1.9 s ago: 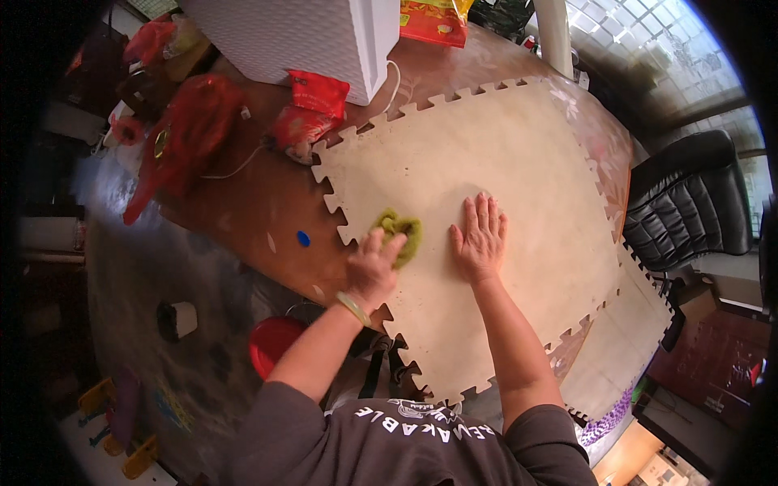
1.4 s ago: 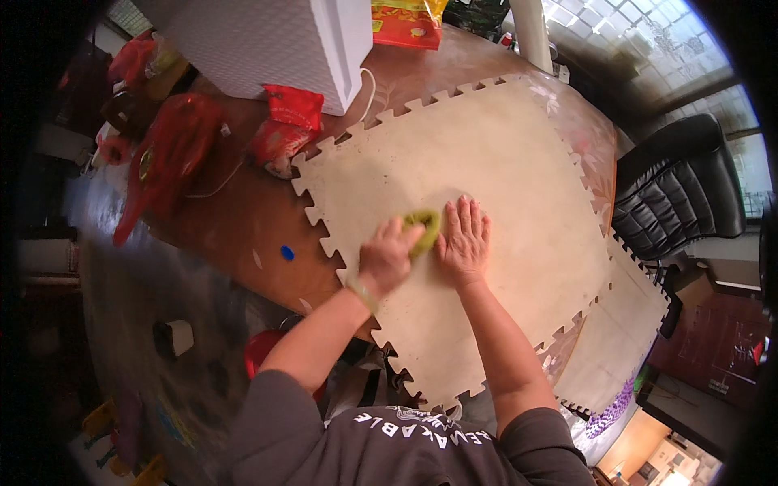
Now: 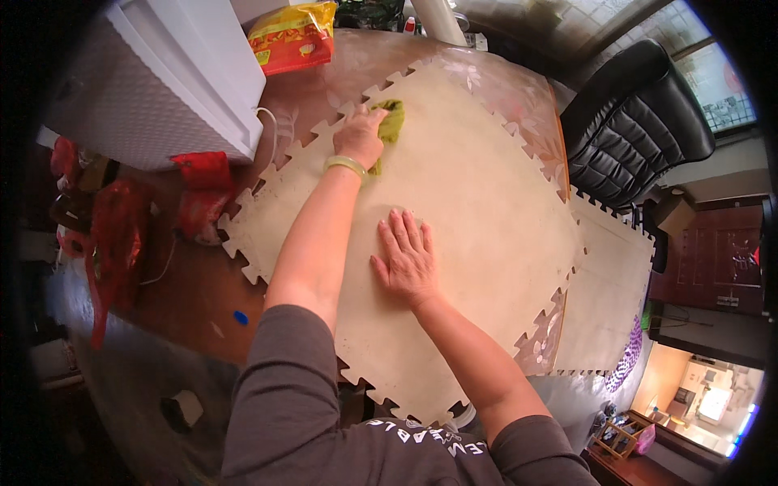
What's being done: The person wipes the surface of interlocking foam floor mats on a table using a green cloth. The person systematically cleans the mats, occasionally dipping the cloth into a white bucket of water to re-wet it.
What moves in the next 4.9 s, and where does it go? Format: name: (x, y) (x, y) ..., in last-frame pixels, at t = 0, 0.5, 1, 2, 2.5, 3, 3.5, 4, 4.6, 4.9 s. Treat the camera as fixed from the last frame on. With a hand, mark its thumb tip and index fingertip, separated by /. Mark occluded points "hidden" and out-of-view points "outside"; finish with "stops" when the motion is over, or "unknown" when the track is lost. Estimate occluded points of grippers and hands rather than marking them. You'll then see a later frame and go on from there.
green cloth: (388, 125) (362, 246) (363, 342) (445, 353) (473, 319) (531, 261) (448, 347) (439, 356) (497, 380) (478, 381)
left hand: (370, 134)/(384, 115) (341, 260)/(357, 241) (355, 354)/(353, 333) (422, 345)/(410, 316) (431, 320)/(433, 289) (427, 325)/(430, 292) (421, 323)/(424, 291) (423, 321)/(426, 289) (419, 313)/(428, 286) (416, 358)/(418, 333)
right hand: (375, 256)/(385, 220) (378, 251)/(386, 217) (402, 227)/(401, 203) (451, 350)/(469, 308) (450, 332)/(465, 303) (528, 271)/(535, 249) (454, 357)/(450, 340) (443, 362)/(445, 346) (503, 374)/(508, 352) (495, 375)/(489, 354)

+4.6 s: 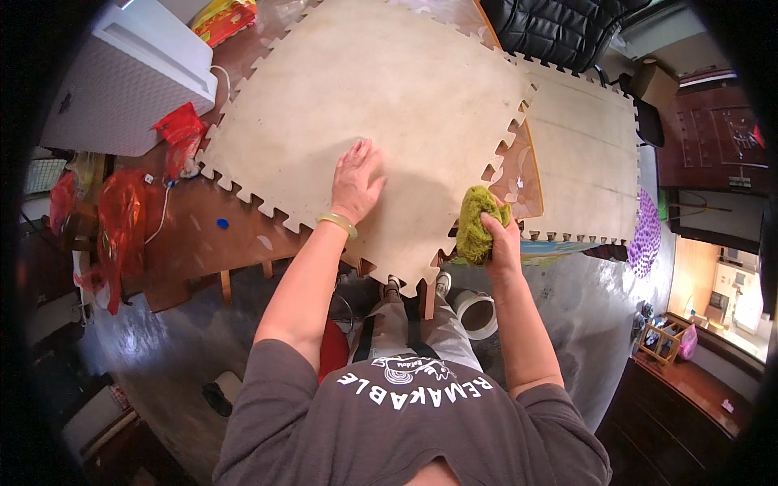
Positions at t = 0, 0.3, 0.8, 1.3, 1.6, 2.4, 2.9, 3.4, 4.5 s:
green cloth: (479, 225) (457, 228) (419, 228) (393, 229) (402, 222) (416, 191) stops
left hand: (381, 177)/(381, 148) (379, 209)/(378, 187) (413, 261)/(398, 215) (331, 203)/(340, 190) (329, 187)/(337, 177) (375, 223)/(381, 210) (386, 246)/(395, 235) (454, 308)/(460, 299) (547, 365)/(545, 365)
right hand: (482, 215)/(483, 195) (472, 216)/(463, 200) (452, 218)/(437, 202) (482, 210)/(459, 213) (496, 183)/(473, 181) (476, 247)/(478, 229) (656, 396)/(684, 357) unknown

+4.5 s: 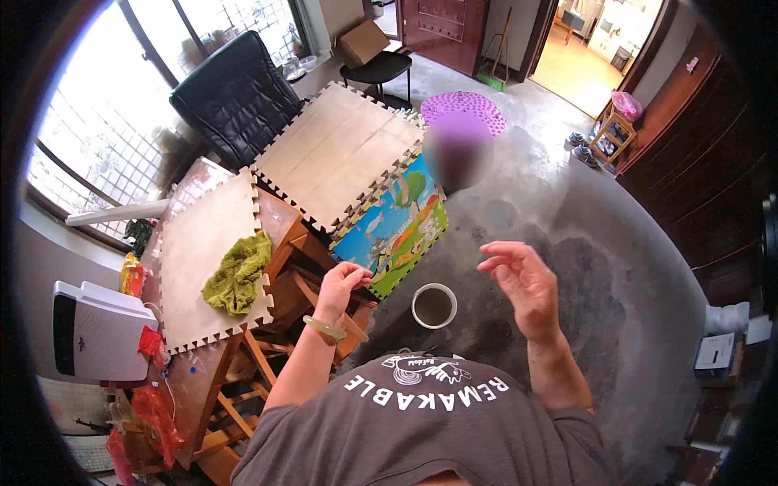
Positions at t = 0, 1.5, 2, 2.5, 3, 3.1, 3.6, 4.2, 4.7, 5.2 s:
green cloth: (238, 275) (239, 274) (233, 281) (306, 275) (440, 321) (447, 324) (437, 311) (431, 308) stops
left hand: (360, 267)/(366, 269) (260, 284)/(234, 280) (229, 296)/(220, 291) (273, 287)/(282, 269) (422, 325)/(424, 315) (426, 331)/(428, 321) (424, 324)/(422, 316) (419, 318)/(412, 316) (416, 292)/(410, 299) (419, 294)/(415, 293)
right hand: (496, 266)/(490, 250) (390, 295)/(385, 291) (369, 308)/(364, 303) (369, 305)/(373, 274) (447, 323)/(442, 314) (456, 325)/(451, 318) (445, 314)/(442, 308) (451, 317)/(453, 308) (453, 322)/(455, 315) (459, 315)/(468, 300)

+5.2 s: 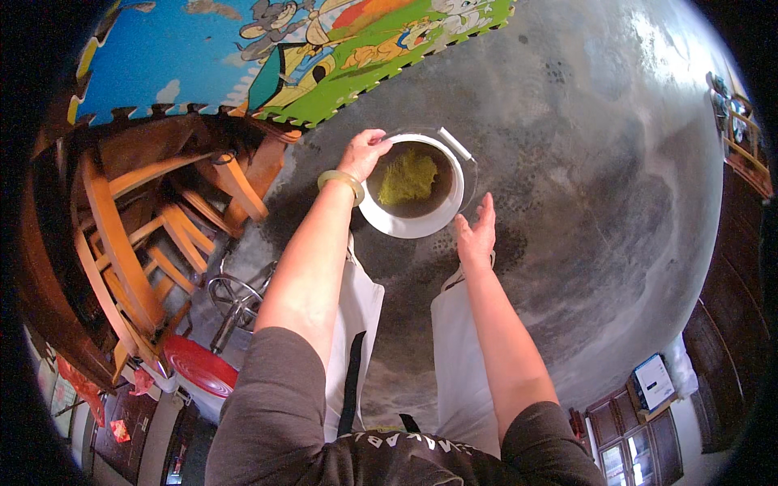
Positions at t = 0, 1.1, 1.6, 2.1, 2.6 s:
green cloth: (407, 177) (413, 205) (513, 374) outside outside
white bucket: (410, 185) (406, 221) (504, 431) outside outside
left hand: (389, 142)/(382, 133) (390, 223)/(390, 235) (453, 415)/(428, 439) outside outside
right hand: (456, 217)/(487, 195) (444, 300)/(449, 279) (521, 413)/(528, 386) outside outside

